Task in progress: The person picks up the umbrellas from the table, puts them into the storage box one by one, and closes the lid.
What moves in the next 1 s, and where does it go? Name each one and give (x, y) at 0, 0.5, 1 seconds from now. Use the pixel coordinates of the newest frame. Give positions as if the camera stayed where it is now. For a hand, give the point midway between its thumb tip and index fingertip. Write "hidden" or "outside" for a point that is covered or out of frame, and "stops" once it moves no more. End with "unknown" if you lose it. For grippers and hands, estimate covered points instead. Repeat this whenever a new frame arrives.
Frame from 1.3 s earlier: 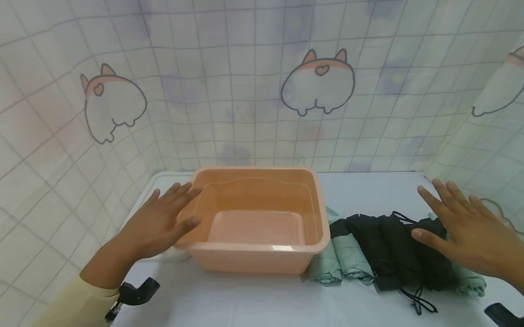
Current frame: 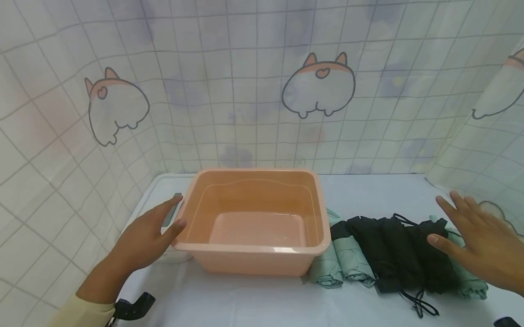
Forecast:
right hand: (425, 212) (428, 216) (436, 219)

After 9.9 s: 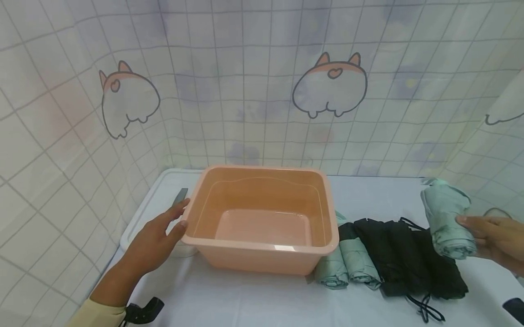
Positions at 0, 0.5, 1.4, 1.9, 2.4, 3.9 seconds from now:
mint green folded umbrella: (447, 219) (438, 216) (427, 212) (420, 212) (411, 211) (391, 207)
right hand: (450, 215) (444, 209) (433, 207) (424, 206) (414, 207) (393, 202)

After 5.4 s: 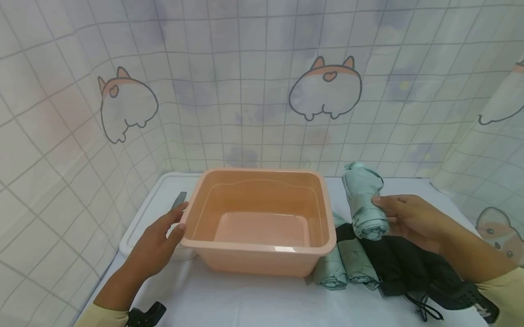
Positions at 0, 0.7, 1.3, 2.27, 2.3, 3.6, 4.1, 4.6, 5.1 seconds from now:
mint green folded umbrella: (364, 202) (356, 200) (350, 200) (341, 201) (341, 201) (243, 223) stops
right hand: (367, 199) (358, 197) (351, 198) (340, 199) (340, 200) (344, 200) (358, 203) (375, 208) (391, 213)

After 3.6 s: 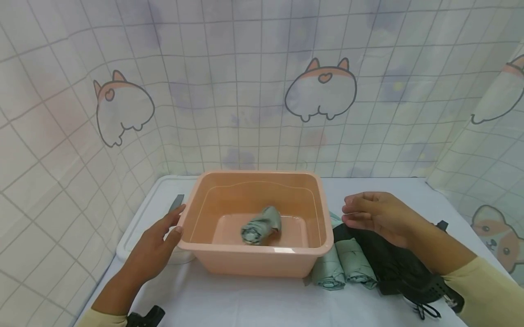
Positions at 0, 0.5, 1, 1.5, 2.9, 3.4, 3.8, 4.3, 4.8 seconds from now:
right hand: (340, 200) (354, 203) (372, 207) (387, 212) (426, 221) (433, 224) (435, 229) (441, 234) (437, 245)

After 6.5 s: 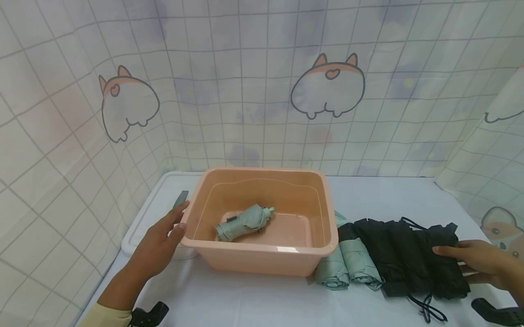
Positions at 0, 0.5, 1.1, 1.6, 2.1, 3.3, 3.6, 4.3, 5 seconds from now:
black folded umbrella: (442, 260) (444, 260) (447, 258) (448, 253) hidden (441, 233) (438, 232) (432, 226) (429, 224)
right hand: (437, 249) (436, 250) (443, 245) (449, 240) unknown

